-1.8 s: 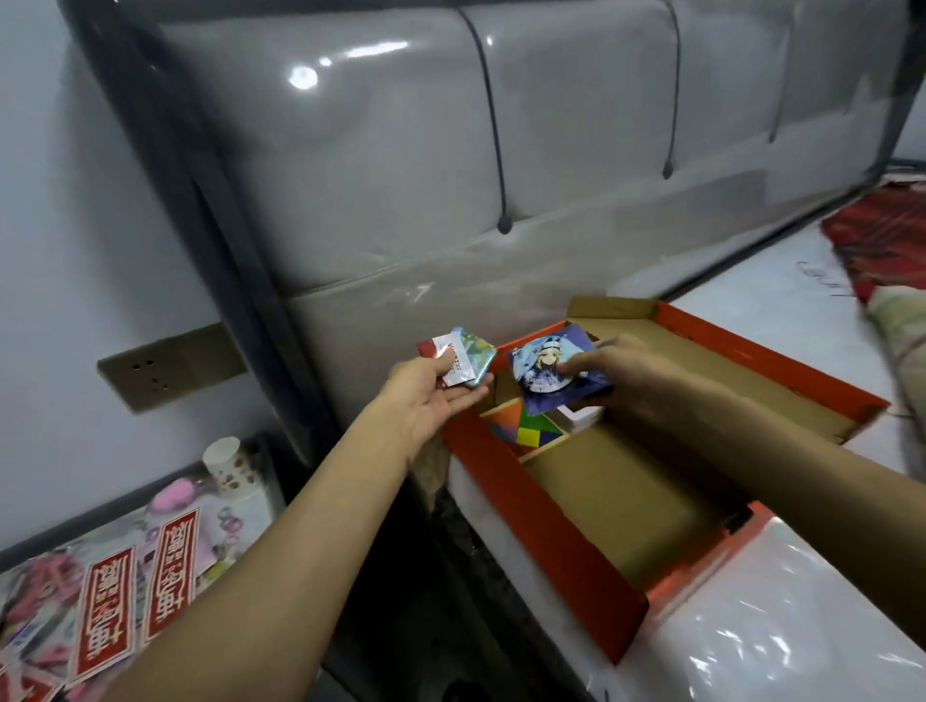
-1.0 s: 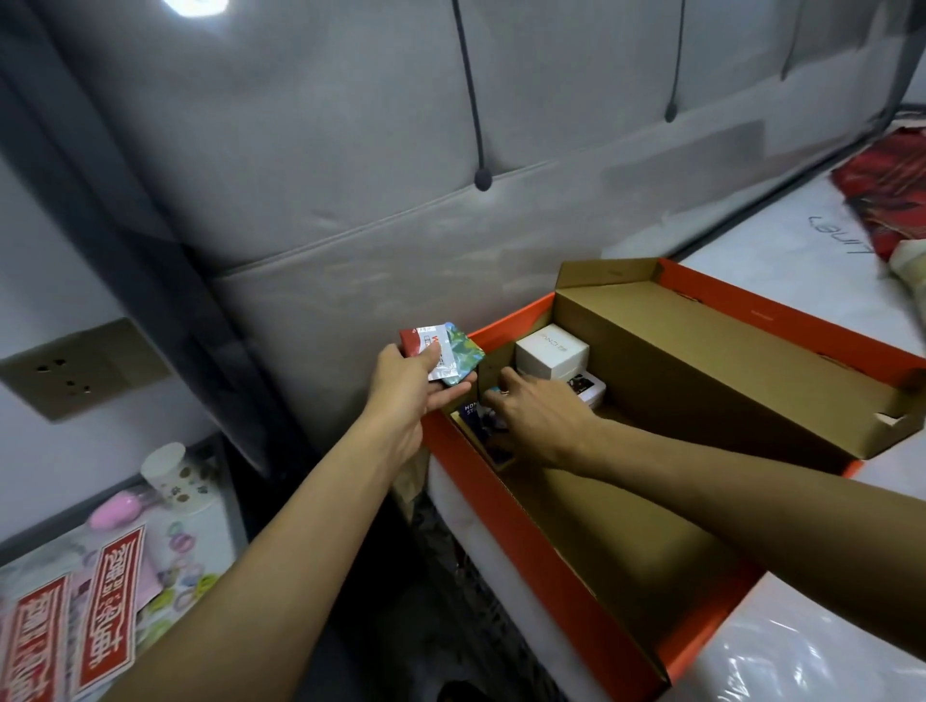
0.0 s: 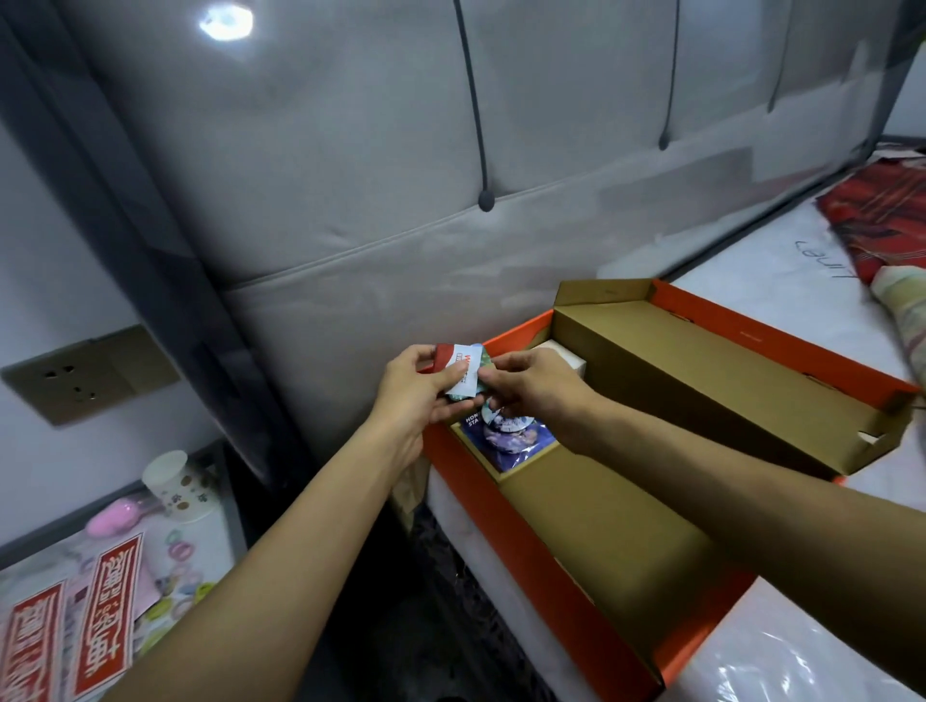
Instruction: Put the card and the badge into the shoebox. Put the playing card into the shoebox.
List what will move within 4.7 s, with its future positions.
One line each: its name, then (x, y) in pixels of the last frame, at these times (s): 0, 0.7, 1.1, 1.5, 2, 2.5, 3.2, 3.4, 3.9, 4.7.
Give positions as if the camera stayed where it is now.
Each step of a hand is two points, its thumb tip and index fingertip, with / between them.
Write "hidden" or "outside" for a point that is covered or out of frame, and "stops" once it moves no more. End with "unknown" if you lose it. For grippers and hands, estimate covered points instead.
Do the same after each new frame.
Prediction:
small red, white and green packet: (463, 369) (487, 386) (503, 390) (510, 395) (505, 401) (497, 401) (408, 485) hidden hidden hidden
left hand: (468, 364)/(459, 356) (489, 376)/(484, 362) (483, 358)/(475, 364) (458, 384)/(456, 382) (453, 384)/(454, 383) (444, 383)/(448, 383) outside outside outside outside
right hand: (478, 371)/(472, 379) (494, 381)/(506, 390) (513, 384)/(512, 389) (535, 399)/(521, 398) (526, 413)/(527, 410) (521, 401)/(513, 402) outside outside outside outside

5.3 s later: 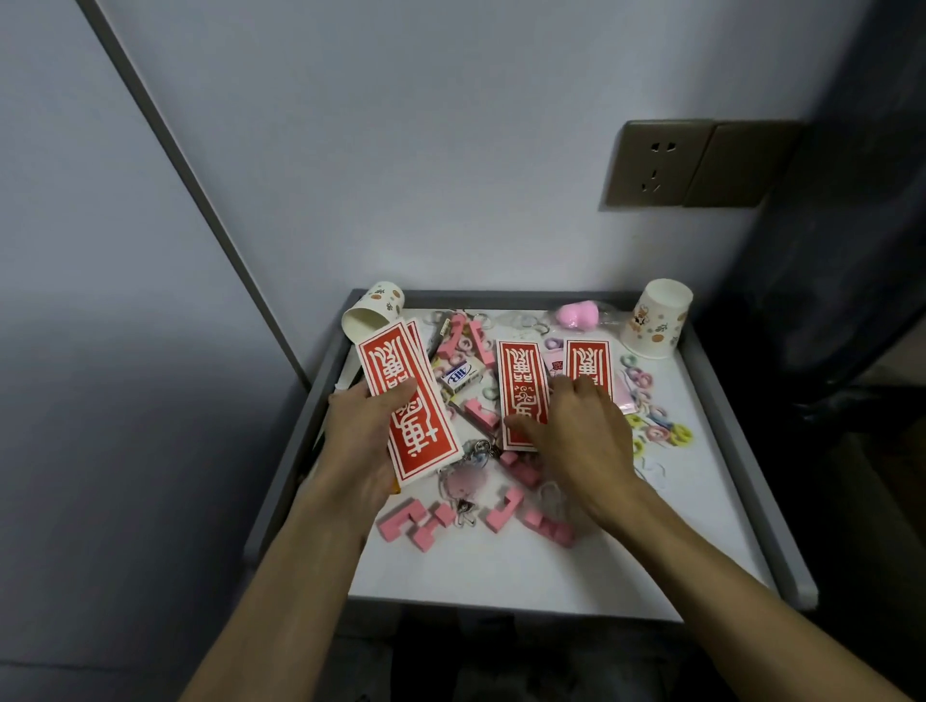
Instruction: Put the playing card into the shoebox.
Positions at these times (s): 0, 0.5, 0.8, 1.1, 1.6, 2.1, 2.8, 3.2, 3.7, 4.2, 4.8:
long red card with white characters: (407, 402) (436, 397) (466, 397) (492, 398) (528, 386) (525, 380) (600, 418) (612, 403) (623, 390) (644, 395) hidden
long red card with white characters: (522, 391) (525, 370) (484, 368) hidden hidden hidden hidden hidden hidden hidden hidden
long red card with white characters: (589, 371) (589, 371) (589, 371) (587, 393) (518, 340) hidden hidden hidden hidden hidden hidden
left hand: (413, 377)/(411, 369) (435, 379)/(443, 373) (456, 377)/(460, 370) (472, 384)/(478, 378) (490, 368)/(501, 361) (447, 344)/(436, 328) (524, 455)/(531, 426) (531, 449)/(533, 451) (548, 413)/(558, 428) (550, 411)/(563, 423) (907, 429)/(893, 438)
right hand: (507, 415)/(552, 391) (546, 385)/(544, 373) (516, 389)/(502, 419) (577, 423)/(616, 386) (546, 377)/(537, 347) (540, 409)/(524, 356) (594, 368)/(581, 331) (595, 341)/(587, 321) (592, 334)/(601, 327) (621, 328)/(622, 348) outside

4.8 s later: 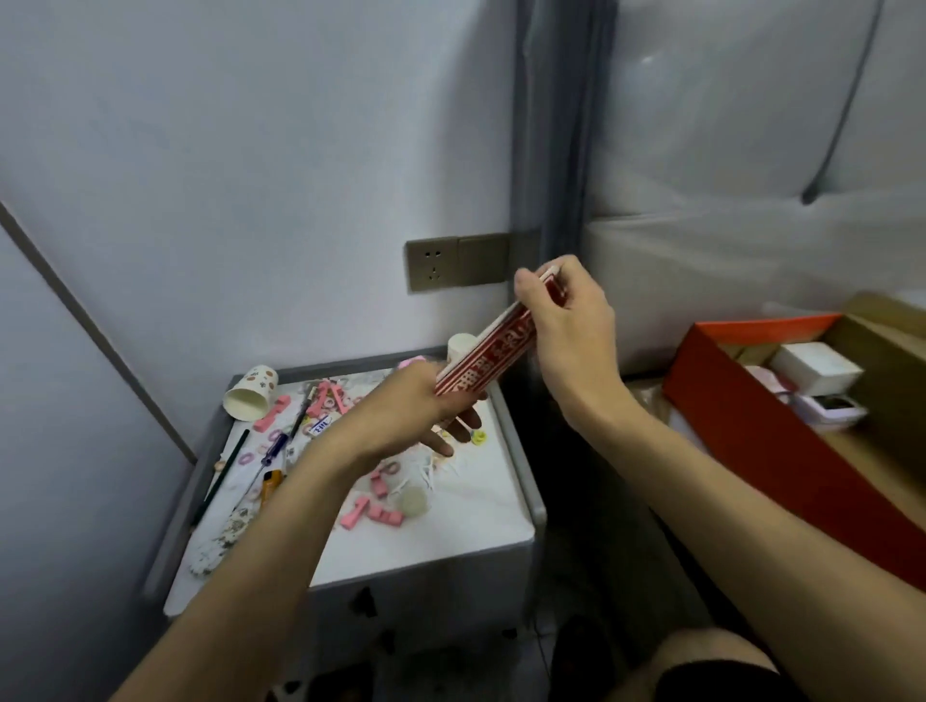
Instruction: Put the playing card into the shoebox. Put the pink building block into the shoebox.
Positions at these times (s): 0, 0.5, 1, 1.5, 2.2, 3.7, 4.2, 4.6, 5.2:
long red card with white characters: (495, 344) (824, 298) (883, 450) (827, 453) (802, 455) hidden hidden hidden hidden
left hand: (476, 392)/(481, 398) (797, 363)/(800, 376) (793, 370)/(765, 350) (769, 387)/(752, 381) (772, 383)/(759, 382) (270, 479)/(272, 468) (267, 495)/(265, 480) (261, 495)/(258, 481) (221, 495)/(242, 487)
right hand: (522, 269)/(530, 301) (846, 323)/(817, 342) (911, 473)/(916, 477) (848, 475)/(846, 483) (802, 456)/(855, 442) (369, 480)/(376, 452) (365, 488)/(361, 475) (357, 478)/(345, 469) (339, 471)/(332, 461)

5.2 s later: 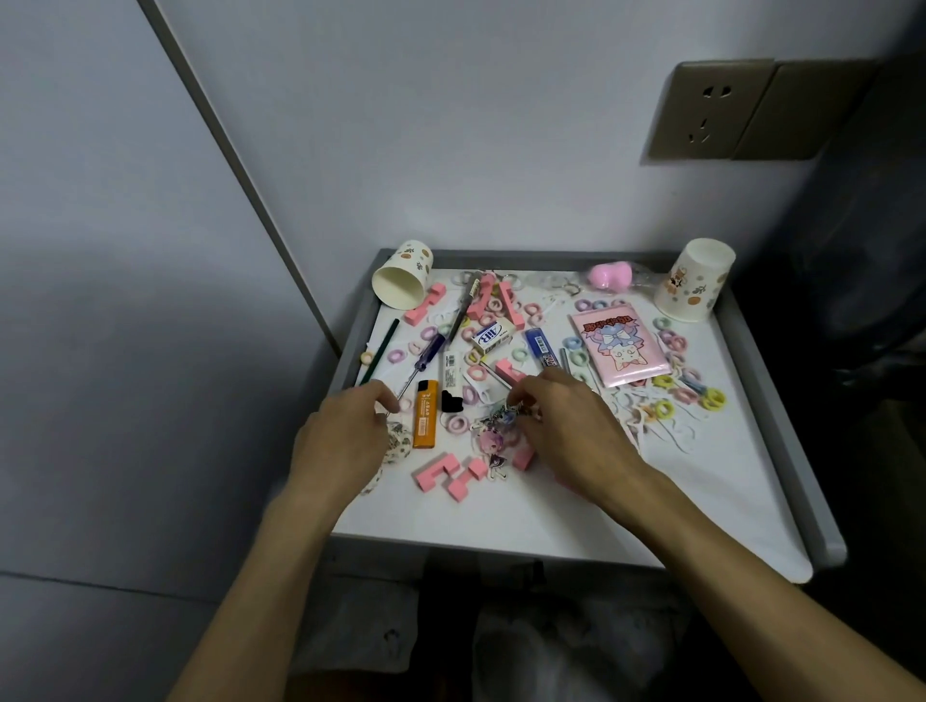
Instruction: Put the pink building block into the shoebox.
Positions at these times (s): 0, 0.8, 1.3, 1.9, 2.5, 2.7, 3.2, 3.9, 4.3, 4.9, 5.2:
notched pink building block: (424, 302) (424, 302) (424, 302) (439, 286) (444, 282) (445, 281) (449, 279) (434, 293) (434, 283) (554, 277) (537, 318)
slotted pink building block: (496, 300) (496, 300) (496, 300) (483, 277) (475, 295) (480, 289) (494, 271) (492, 282) (501, 265) (600, 239) (636, 286)
left hand: (374, 405)/(398, 400) (465, 480)/(463, 443) (433, 324)/(436, 314) (435, 316)/(440, 295) (442, 303)/(442, 289) (440, 306)/(442, 286) (432, 292)/(437, 289) (442, 289)/(449, 294) (435, 279)/(455, 279) (560, 275)/(551, 251) (539, 319)/(524, 289)
right hand: (520, 409)/(510, 392) (567, 426)/(544, 410) (503, 303)/(514, 311) (490, 277)/(493, 292) (481, 272)/(483, 277) (472, 275)/(474, 277) (498, 278)/(494, 278) (496, 296)/(509, 295) (512, 280)/(520, 288) (581, 266)/(592, 282) (619, 310)/(638, 321)

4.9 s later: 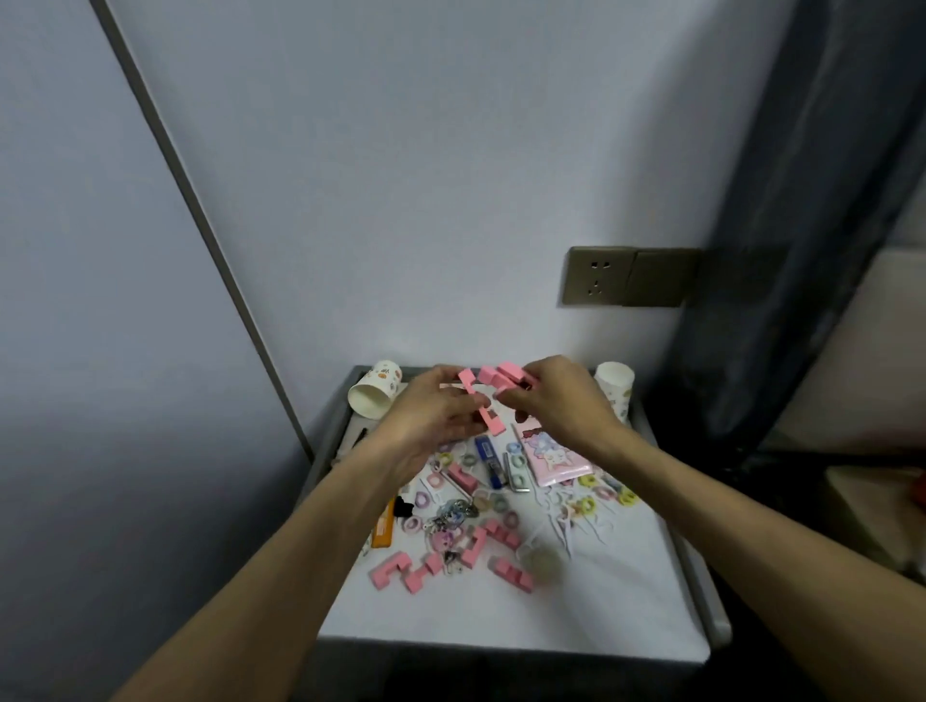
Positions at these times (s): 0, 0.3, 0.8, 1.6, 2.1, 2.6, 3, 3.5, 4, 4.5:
notched pink building block: (480, 401) (467, 431) (453, 440) (524, 421) (888, 435) outside outside outside outside outside
slotted pink building block: (508, 376) (539, 404) (516, 407) (545, 397) outside outside outside outside outside outside
left hand: (486, 398)/(481, 380) (471, 433)/(461, 408) (457, 444)/(451, 425) (524, 410)/(524, 411) (883, 390)/(898, 397) outside outside outside outside outside
right hand: (503, 391)/(513, 402) (539, 422)/(553, 431) (530, 424)/(521, 429) (547, 404)/(533, 423) outside/(925, 489) outside outside outside outside outside

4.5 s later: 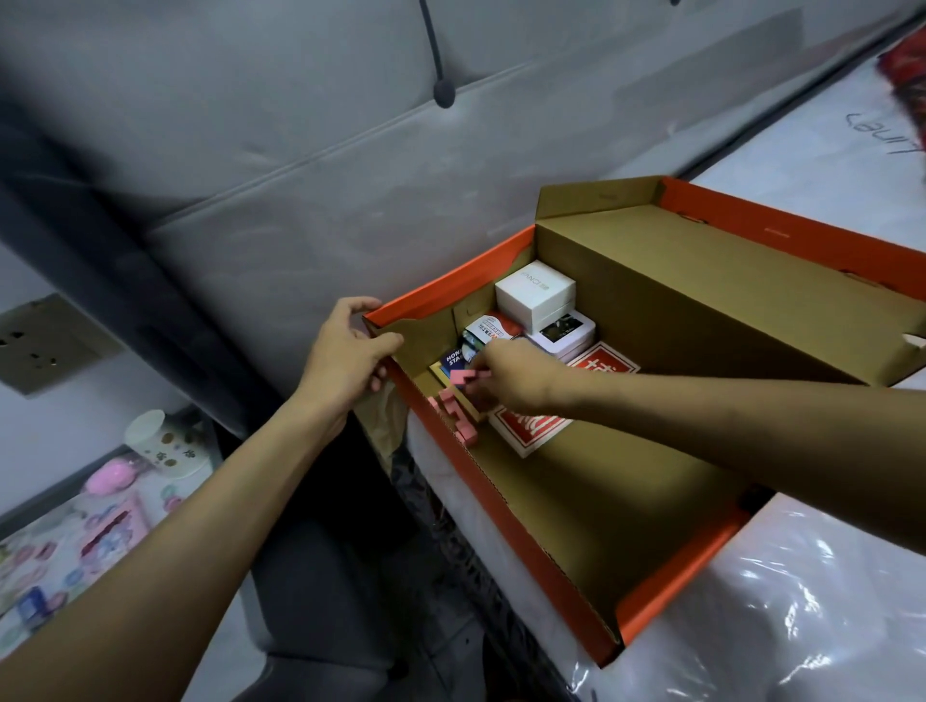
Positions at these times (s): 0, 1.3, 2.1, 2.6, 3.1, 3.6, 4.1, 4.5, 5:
notched pink building block: (466, 376) (521, 469) (521, 469) (521, 469) (521, 469) (493, 457) (471, 389) (470, 388) (470, 381)
slotted pink building block: (453, 415) (440, 412) (451, 413) (423, 390) stops
right hand: (461, 384)/(472, 389) (468, 417)/(438, 380) (456, 435)/(433, 397) (430, 419)/(413, 372) (452, 408)/(439, 378) (504, 459)/(526, 439) (476, 412)/(489, 398) (476, 402)/(474, 385) (466, 409)/(463, 369)

